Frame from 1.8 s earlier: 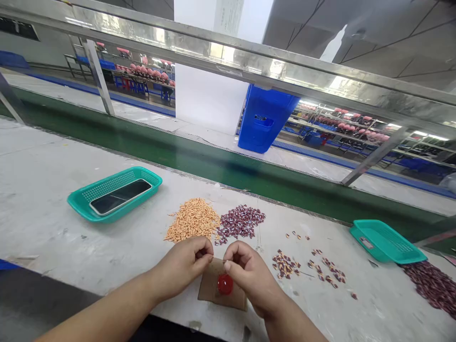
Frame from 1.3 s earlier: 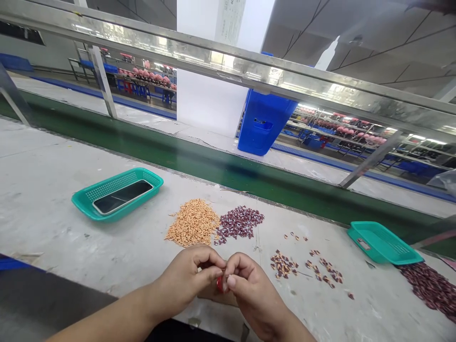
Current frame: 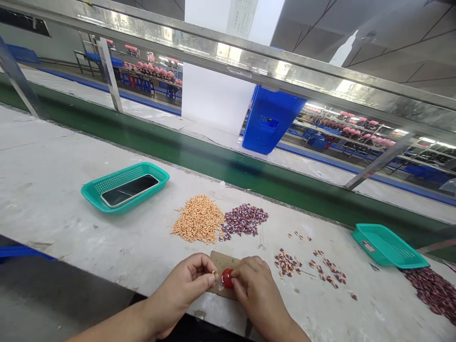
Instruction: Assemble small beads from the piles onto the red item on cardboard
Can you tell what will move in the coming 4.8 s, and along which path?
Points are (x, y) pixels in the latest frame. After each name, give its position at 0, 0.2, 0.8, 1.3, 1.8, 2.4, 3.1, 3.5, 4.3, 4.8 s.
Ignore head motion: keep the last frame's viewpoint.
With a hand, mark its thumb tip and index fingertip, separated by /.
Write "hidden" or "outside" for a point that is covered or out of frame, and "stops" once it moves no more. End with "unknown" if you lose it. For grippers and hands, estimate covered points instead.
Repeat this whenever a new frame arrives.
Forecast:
small orange bead: (215, 275) (219, 278) (218, 277) (220, 279) (237, 276) hidden hidden hidden hidden hidden
small purple bead: (229, 276) (228, 276) (221, 278) (221, 281) (237, 278) hidden hidden hidden hidden hidden
small orange bead: hidden hidden hidden hidden hidden hidden hidden hidden (221, 289) (218, 299)
small purple bead: hidden hidden hidden hidden hidden hidden (227, 243) hidden hidden (230, 296)
left hand: (220, 278)/(215, 279) (224, 280)/(219, 282) (226, 279)/(220, 280) (224, 282)/(217, 284) (225, 285)/(224, 272) (185, 229)/(187, 231) (193, 239)/(191, 250) (209, 272)/(215, 278) (217, 290)/(220, 295) (217, 302)/(213, 304)
right hand: (235, 279)/(229, 283) (230, 279)/(229, 283) (222, 279)/(224, 284) (222, 282)/(224, 287) (239, 277)/(240, 282) (228, 243)/(225, 244) (234, 246)/(231, 252) (222, 268)/(224, 270) (219, 295)/(225, 297) (228, 291)/(231, 294)

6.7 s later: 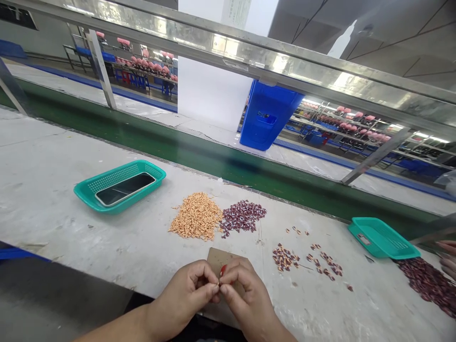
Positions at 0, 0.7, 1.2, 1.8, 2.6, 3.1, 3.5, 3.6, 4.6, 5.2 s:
small purple bead: hidden hidden (232, 237) (228, 264) hidden hidden hidden hidden (231, 275) (222, 282)
left hand: (223, 287)/(217, 291) (180, 229)/(182, 229) (179, 234)/(182, 243) (183, 240)/(182, 251) (187, 236)/(187, 244) (191, 237)/(192, 245) (211, 270)/(217, 277) (210, 275)/(218, 284) (221, 286)/(216, 285) (225, 285)/(217, 287)
right hand: (221, 285)/(220, 292) (224, 238)/(223, 242) (237, 237)/(233, 243) (234, 265)/(225, 267) (229, 272)/(221, 273) (226, 276)/(220, 277) (213, 278)/(214, 280) (217, 278)/(215, 280) (237, 276)/(233, 280) (225, 281)/(224, 287)

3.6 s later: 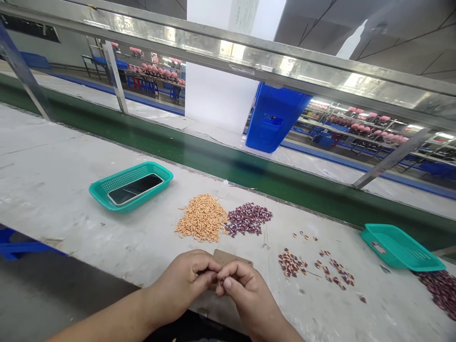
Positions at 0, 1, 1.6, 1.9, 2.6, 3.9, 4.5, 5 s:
small orange bead: hidden (221, 286) (223, 284) (224, 283) (232, 284) hidden hidden hidden
small purple bead: hidden (236, 278) (226, 284) (225, 284) (233, 285) hidden hidden hidden
left hand: (214, 277)/(222, 285) (226, 288)/(220, 287) (229, 287)/(222, 289) (229, 285)/(221, 287) (231, 289)/(228, 283) (182, 234)/(181, 245) (210, 261)/(207, 268) unknown
right hand: (222, 280)/(219, 282) (242, 279)/(237, 283) (229, 283)/(228, 290) (228, 284)/(226, 292) (238, 282)/(236, 289) (257, 233)/(259, 233) (239, 252)/(233, 249) (227, 294)/(221, 279)

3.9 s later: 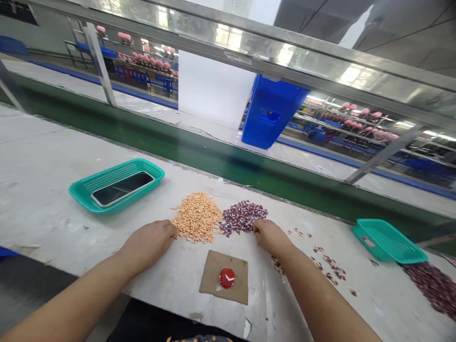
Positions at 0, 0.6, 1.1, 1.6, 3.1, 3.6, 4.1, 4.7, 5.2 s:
small purple bead: hidden (228, 251) hidden hidden (219, 289) (220, 292) hidden hidden hidden
left hand: (173, 236)/(172, 247) (203, 265)/(199, 272) unknown
right hand: (252, 232)/(254, 231) (234, 253)/(227, 250) (219, 304)/(214, 285) (233, 291)/(232, 288) (223, 289)/(221, 295) (220, 290)/(220, 298) (286, 262)/(279, 262) (256, 230)/(257, 233) (245, 247)/(241, 247)

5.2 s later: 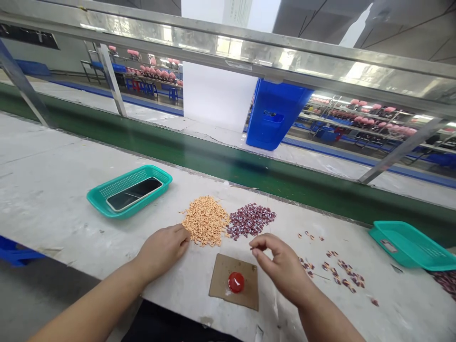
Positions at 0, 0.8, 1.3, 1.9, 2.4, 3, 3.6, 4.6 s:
small orange bead: hidden hidden (223, 290) (227, 291) (227, 288) (228, 288) (271, 247) hidden
small purple bead: (252, 248) hidden hidden (235, 287) (230, 289) (229, 291) (273, 248) hidden
left hand: (186, 241)/(187, 250) (226, 285)/(217, 283) (228, 294)/(220, 294) (231, 294)/(224, 295) (233, 293)/(223, 296) (228, 292)/(223, 298) (207, 252)/(209, 251) (175, 235)/(177, 243)
right hand: (254, 250)/(250, 250) (222, 292)/(224, 292) (236, 290)/(234, 290) (238, 288)/(237, 293) (232, 290)/(231, 297) (229, 292)/(230, 299) (281, 250)/(275, 249) (256, 235)/(254, 240)

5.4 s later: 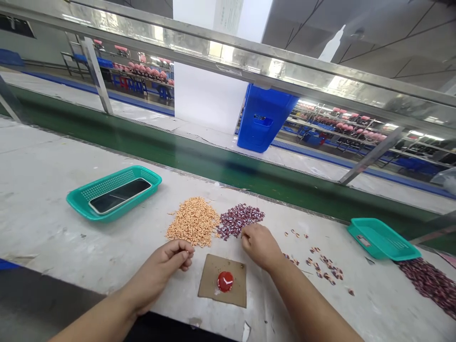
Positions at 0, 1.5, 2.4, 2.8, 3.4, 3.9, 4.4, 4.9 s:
small purple bead: hidden (226, 283) (221, 289) (221, 288) (221, 291) hidden hidden hidden
left hand: (192, 251)/(194, 254) (222, 292)/(220, 297) (221, 288)/(219, 296) (220, 288)/(217, 291) (223, 289)/(214, 291) (203, 255)/(202, 261) (169, 232)/(169, 235) (163, 226)/(163, 229)
right hand: (246, 239)/(240, 244) (229, 283)/(225, 289) (224, 286)/(220, 293) (224, 286)/(221, 294) (223, 290)/(220, 299) (279, 269)/(275, 271) (239, 235)/(235, 236) (238, 235)/(235, 240)

